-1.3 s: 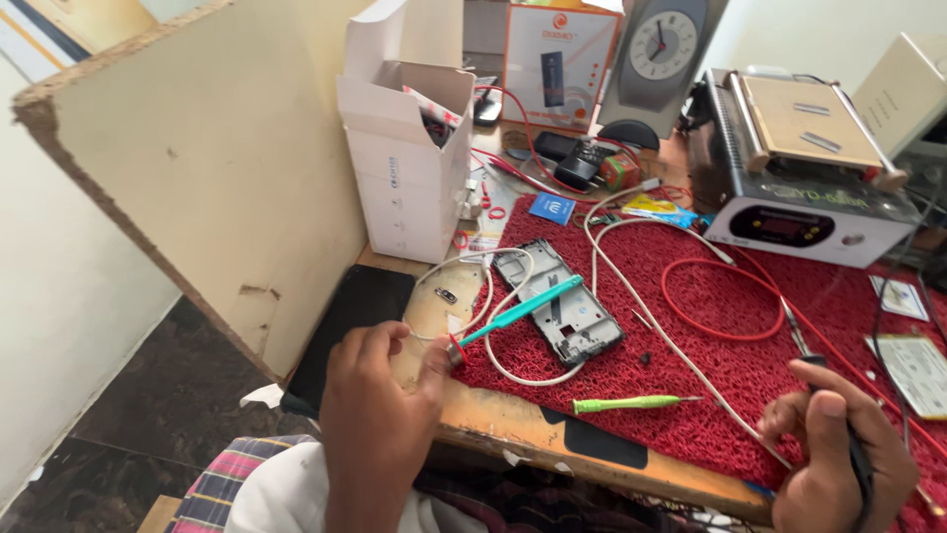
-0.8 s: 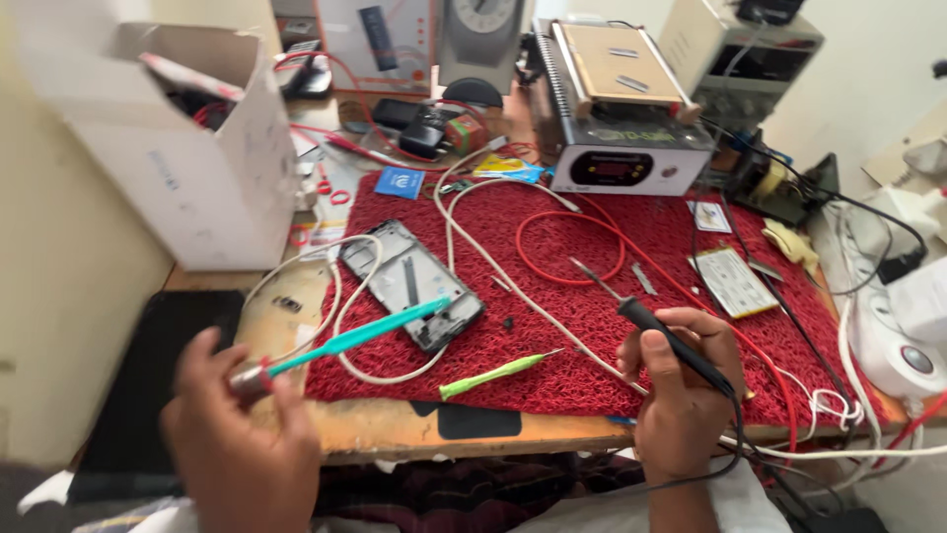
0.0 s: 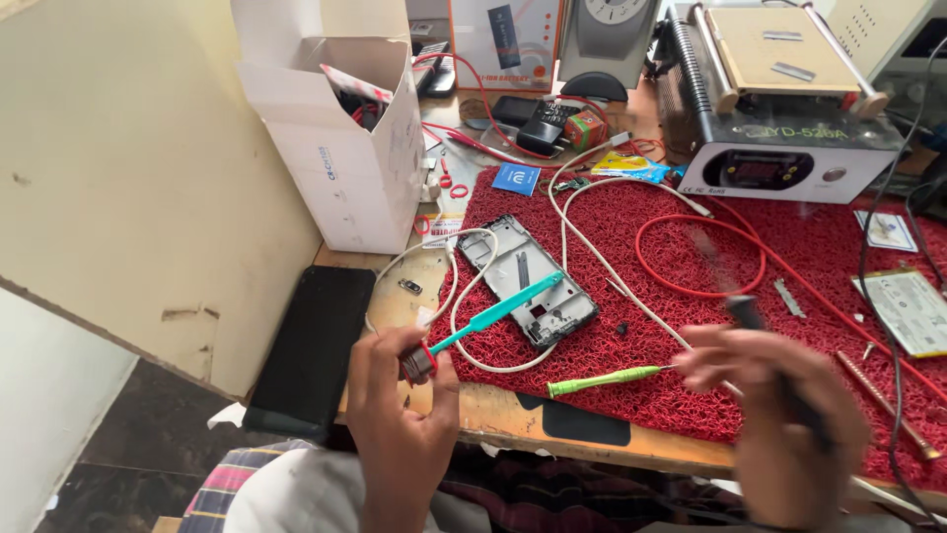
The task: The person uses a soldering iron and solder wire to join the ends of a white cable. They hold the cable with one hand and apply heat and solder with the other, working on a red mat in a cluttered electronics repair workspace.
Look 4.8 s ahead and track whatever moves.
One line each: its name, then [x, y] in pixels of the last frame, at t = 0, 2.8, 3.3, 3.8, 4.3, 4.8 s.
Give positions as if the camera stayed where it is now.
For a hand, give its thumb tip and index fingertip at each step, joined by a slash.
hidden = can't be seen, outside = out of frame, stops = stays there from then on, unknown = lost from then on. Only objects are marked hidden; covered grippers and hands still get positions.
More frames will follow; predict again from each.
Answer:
black soldering iron: [777, 370] hidden [804, 361] [861, 380] [835, 377] [752, 391]
red solder wire spool: [419, 363] hidden hidden [580, 387] [624, 377] [632, 385]
teal toothbrush: [497, 311] [755, 291] stops

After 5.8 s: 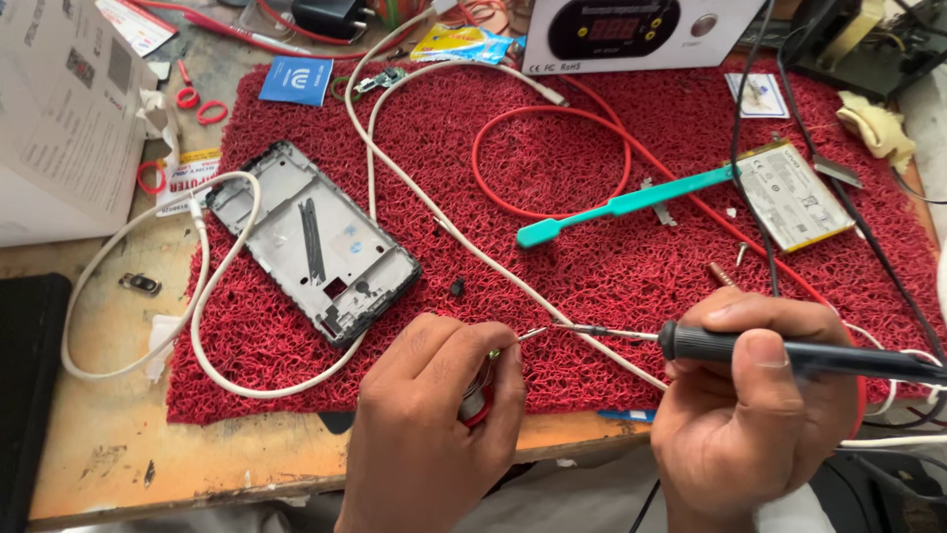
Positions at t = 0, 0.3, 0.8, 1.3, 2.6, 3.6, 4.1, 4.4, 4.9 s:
black soldering iron: [728, 348] [721, 341] [722, 341] [719, 327] [711, 318] [680, 335] [672, 334] stops
right hand: [762, 344]/[729, 333] [754, 337]/[726, 330] [757, 344]/[727, 332] [750, 309]/[727, 318] [739, 292]/[722, 318] [697, 300]/[692, 321] [689, 305]/[681, 322] stops

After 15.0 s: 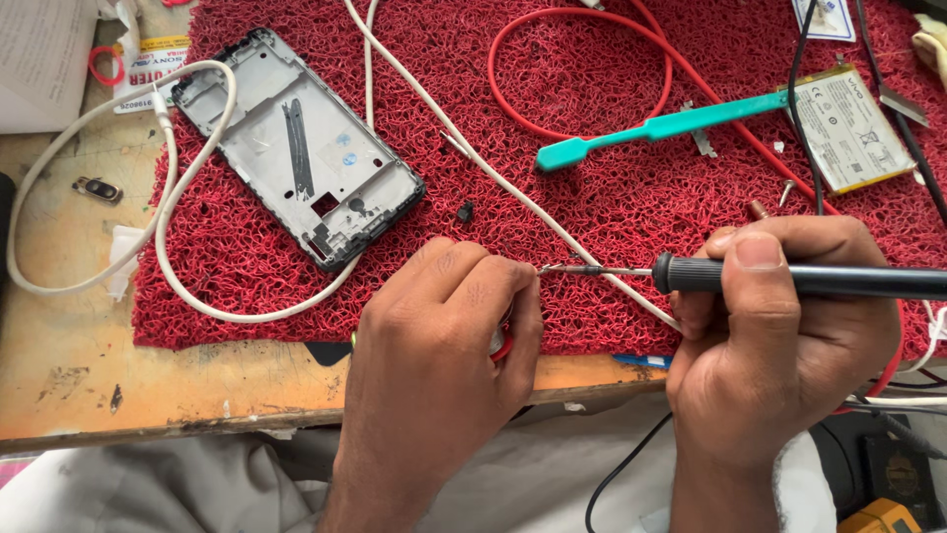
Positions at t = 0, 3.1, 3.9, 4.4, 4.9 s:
black soldering iron: [724, 274] hidden [792, 316] [737, 312] [727, 312]
red solder wire spool: [500, 341] hidden [480, 365] [484, 359] [487, 358]
left hand: [533, 288]/[519, 292] [544, 300]/[521, 322] [511, 315]/[497, 309] [518, 298]/[509, 288] [523, 299]/[509, 301]

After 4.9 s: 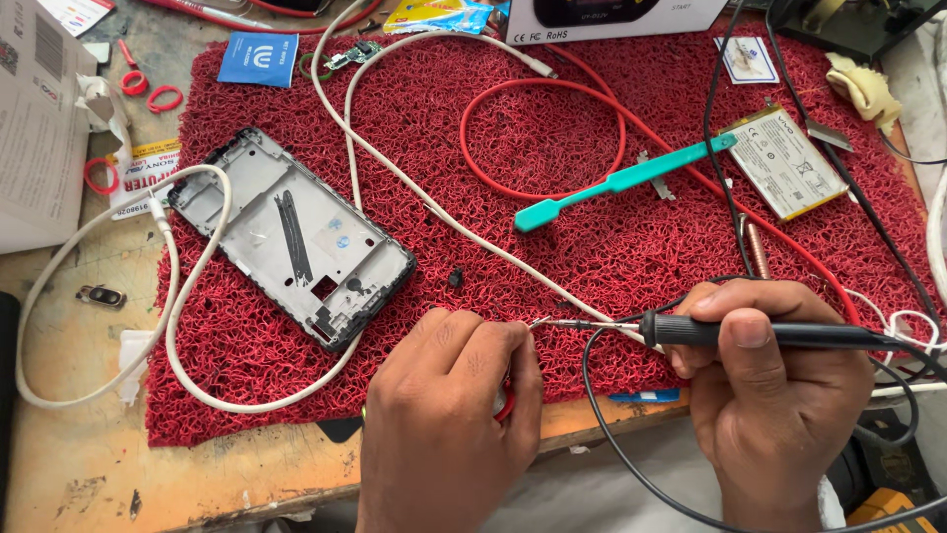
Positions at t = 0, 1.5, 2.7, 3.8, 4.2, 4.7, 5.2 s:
black soldering iron: [710, 332] [699, 329] stops
right hand: [749, 325]/[713, 319] [733, 322]/[702, 316] stops

